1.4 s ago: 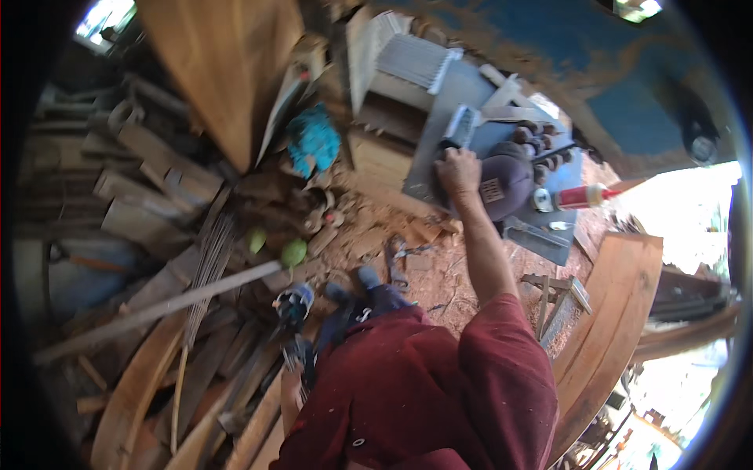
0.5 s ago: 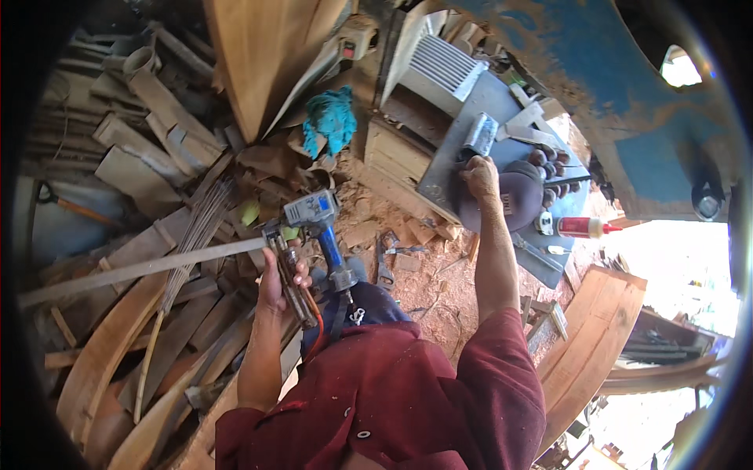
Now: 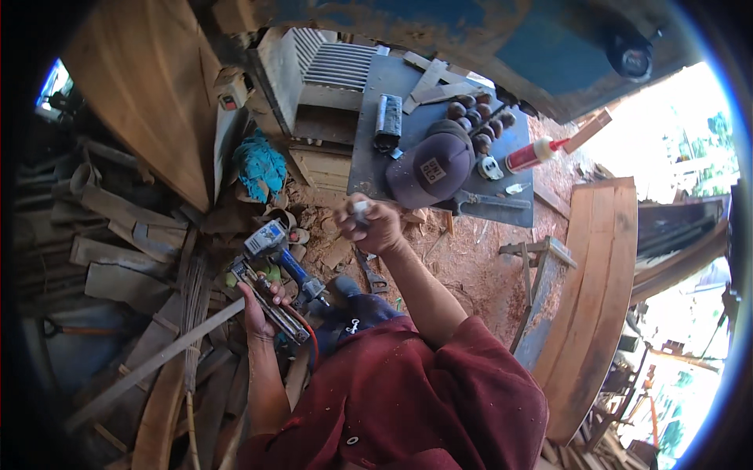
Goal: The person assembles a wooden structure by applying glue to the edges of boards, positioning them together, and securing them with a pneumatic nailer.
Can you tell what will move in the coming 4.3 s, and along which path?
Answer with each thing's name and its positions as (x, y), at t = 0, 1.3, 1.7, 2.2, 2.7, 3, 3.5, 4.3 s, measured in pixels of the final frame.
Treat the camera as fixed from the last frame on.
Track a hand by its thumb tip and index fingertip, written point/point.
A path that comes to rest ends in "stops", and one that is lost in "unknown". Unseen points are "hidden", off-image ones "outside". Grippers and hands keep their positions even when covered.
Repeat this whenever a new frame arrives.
blue and silver pneumatic nailer: (278, 268) (240, 264) (257, 249) (259, 247) (249, 252) (248, 254) (243, 254) (239, 264)
strip of metal nails: (359, 211) (274, 274) (261, 262) (261, 266) (261, 277) hidden hidden hidden
orange air hose: (311, 333) (308, 346) (322, 337) (323, 338) (312, 343) (310, 342) (308, 344) (300, 348)
left hand: (240, 285)/(264, 275) (220, 288)/(237, 267) (247, 275)/(263, 253) (250, 273)/(268, 250) (243, 279)/(257, 256) (239, 282)/(251, 259) (234, 282)/(248, 260) (227, 287)/(241, 263)
right hand: (371, 210)/(360, 207) (276, 272)/(274, 272) (264, 266)/(268, 257) (264, 262)/(267, 251) (267, 274)/(268, 265) (276, 283)/(275, 279) (262, 280)/(249, 272) (264, 285)/(248, 274)

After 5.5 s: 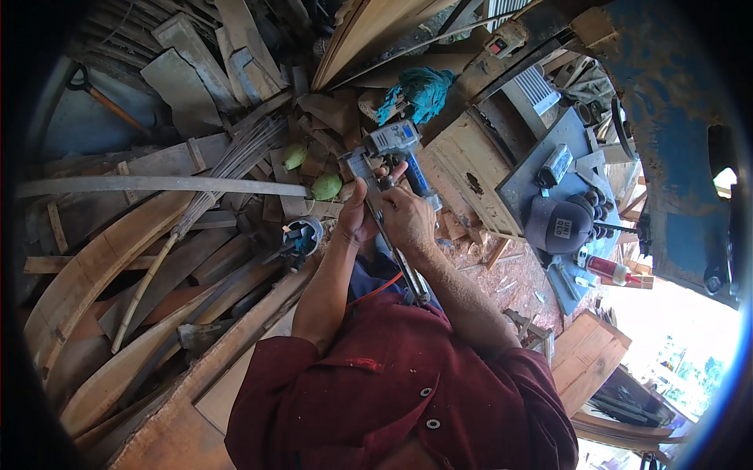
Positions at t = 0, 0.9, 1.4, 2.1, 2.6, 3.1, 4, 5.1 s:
blue and silver pneumatic nailer: (386, 168) (386, 168) (376, 147) (387, 162) (382, 172) (363, 170) (346, 377) (366, 469)
white glue bottle with red nozzle: (608, 269) (608, 269) (608, 269) (608, 269) (608, 269) (608, 269) (607, 267) outside
orange air hose: (384, 286) (384, 278) (411, 238) (449, 180) (394, 142) (365, 196) hidden outside
left hand: (357, 179)/(387, 172) (342, 162)/(371, 152) (354, 146)/(376, 138) (360, 166)/(378, 159) (345, 159)/(359, 161) (349, 167)/(361, 176) (352, 382)/(352, 384) (376, 468)/(374, 468)
right hand: (387, 204)/(386, 196) (391, 278)/(393, 245) (356, 219)/(372, 182) (418, 202)/(428, 188) (373, 190)/(383, 177) (354, 229)/(362, 208) (602, 271)/(608, 250) outside

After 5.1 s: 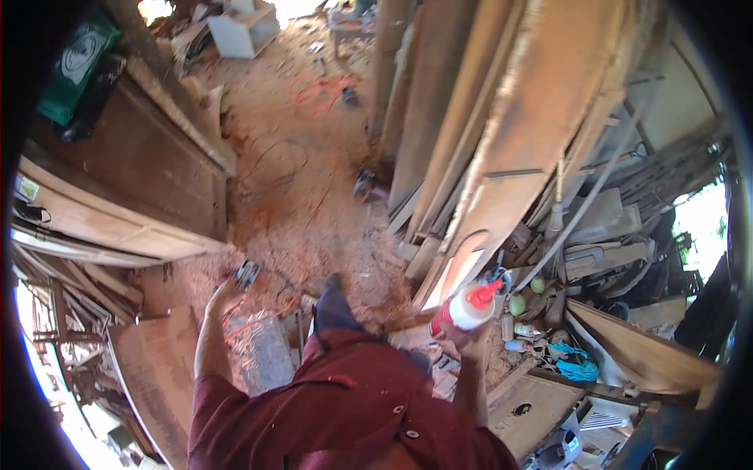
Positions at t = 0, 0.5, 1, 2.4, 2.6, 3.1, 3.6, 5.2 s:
blue and silver pneumatic nailer: (246, 276) (230, 270) (190, 205) (266, 39) (272, 30) (255, 23) (245, 20) outside
white glue bottle with red nozzle: (467, 309) (426, 200) (372, 127) (282, 50) (283, 48) (266, 37) (252, 26) outside
orange air hose: (229, 320) (221, 304) (193, 271) (266, 55) (263, 46) (245, 34) (232, 28) outside
left hand: (247, 294)/(246, 291) (235, 285)/(234, 285) (196, 211)/(194, 214) (273, 42)/(272, 44) (272, 33)/(273, 36) (255, 26)/(257, 27) (243, 22)/(243, 23) outside
right hand: (446, 323)/(467, 298) (404, 208)/(424, 172) (359, 132)/(370, 109) (291, 53)/(283, 47) (289, 51)/(283, 46) (268, 39)/(265, 33) (251, 36)/(250, 28) (328, 8)/(331, 9)

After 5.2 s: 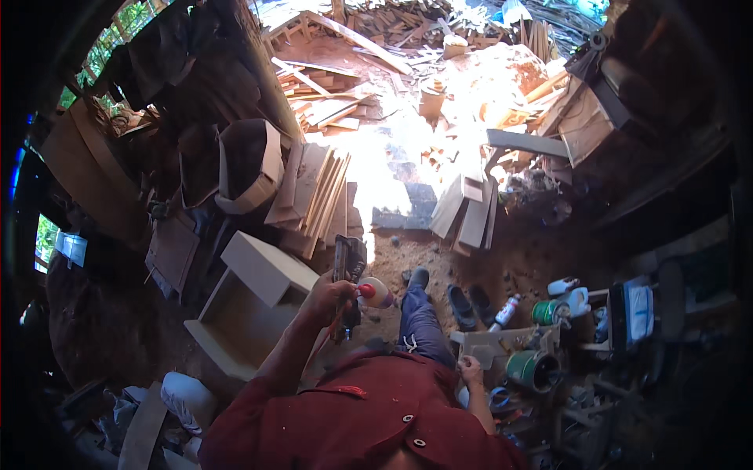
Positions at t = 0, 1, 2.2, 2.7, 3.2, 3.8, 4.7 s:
blue and silver pneumatic nailer: (347, 270) (343, 100) (369, 41) (398, 34) (404, 29) (366, 23) (311, 4)
white glue bottle with red nozzle: (374, 293) (368, 100) (383, 39) (401, 37) (408, 38) (400, 33) (333, 8)
orange air hose: (324, 343) hidden (365, 58) (391, 48) (380, 40) (372, 34) (321, 7)
left hand: (355, 287)/(354, 283) (351, 106)/(353, 111) (372, 43)/(373, 45) (403, 38)/(402, 39) (406, 32)/(405, 33) (372, 24)/(371, 25) (313, 4)/(312, 5)
right hand: (461, 361)/(465, 356) (474, 251)/(478, 253) (450, 123)/(451, 127) (413, 53)/(405, 60) (408, 46)/(404, 49) (402, 30)/(399, 34) (335, 8)/(335, 11)

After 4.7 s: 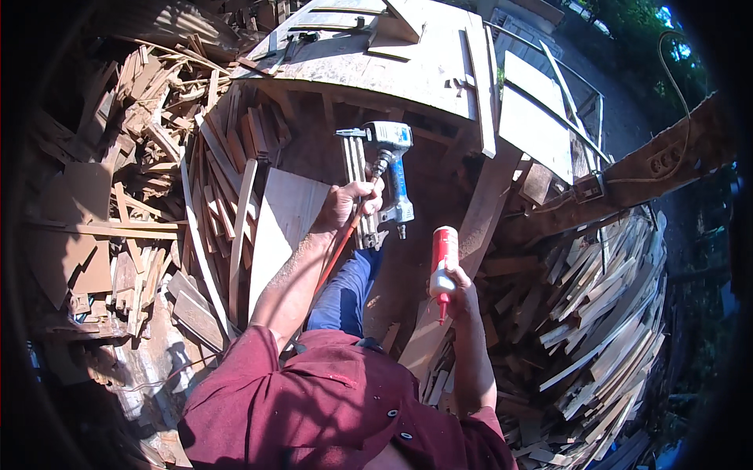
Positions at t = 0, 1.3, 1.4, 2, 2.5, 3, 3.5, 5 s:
blue and silver pneumatic nailer: (382, 170) (398, 92) (395, 92) (371, 83) (311, 134) (242, 213) (222, 140) (295, 19)
white glue bottle with red nozzle: (444, 264) (449, 75) stops
orange air hose: (338, 253) (406, 196) (407, 197) (416, 167) (295, 235) (398, 203) (360, 206) (328, 181)
left hand: (370, 189)/(373, 179) (416, 90)/(413, 91) (416, 91)/(414, 93) (393, 89)/(382, 83) (343, 128)/(327, 144) (253, 179)/(264, 179) (242, 93)/(245, 102) outside/(336, 4)
right hand: (451, 271)/(444, 267) (439, 57)/(433, 56) (435, 52)/(429, 48) (420, 64)/(419, 67) (354, 129)/(344, 117) (348, 171)/(344, 170) (326, 124)/(320, 135) (349, 62)/(343, 55)

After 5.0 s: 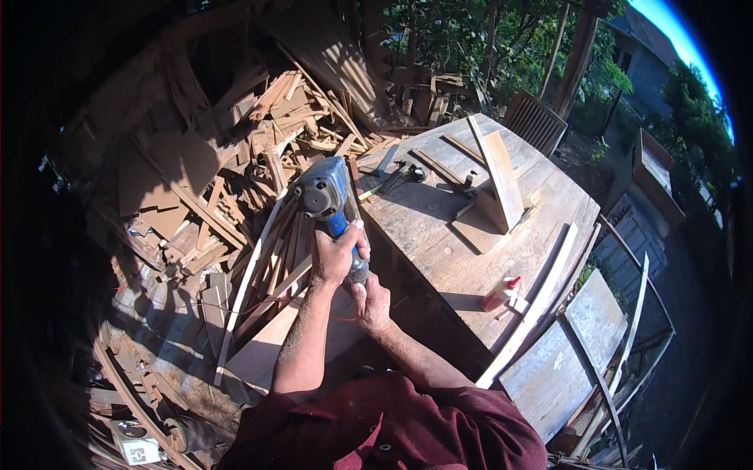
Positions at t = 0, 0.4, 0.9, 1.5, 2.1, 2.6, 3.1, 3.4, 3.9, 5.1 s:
blue and silver pneumatic nailer: (335, 217) (406, 251) (455, 269) (452, 261) (452, 261) (452, 261) (452, 261) (452, 261) (452, 261) hidden
white glue bottle with red nozzle: (500, 295) (500, 295) (500, 295) (500, 295) (500, 295) (500, 295) (500, 295) (500, 295) (527, 306) (288, 342)
orange air hose: (348, 320) (360, 305) (374, 289) stops
wide light wooden board: (277, 347) (277, 347) (277, 347) (277, 347) (308, 339) (323, 354) (342, 386) (348, 391) (347, 374) (314, 364)
left hand: (360, 223)/(362, 228) (413, 262)/(389, 234) (462, 277)/(470, 260) (408, 290)/(403, 275) (284, 341)/(274, 332) (287, 351)/(285, 348) (323, 401)/(325, 389) (309, 397)/(310, 386) (305, 385)/(302, 377) (297, 370)/(293, 367)
right hand: (357, 284)/(362, 270) (397, 342)/(402, 326) (446, 327)/(449, 317) (415, 310)/(414, 308) (307, 290)/(316, 286) (342, 302)/(337, 297) (397, 353)/(390, 341) (452, 325)/(451, 310) (523, 305)/(529, 299) (285, 348)/(291, 329)

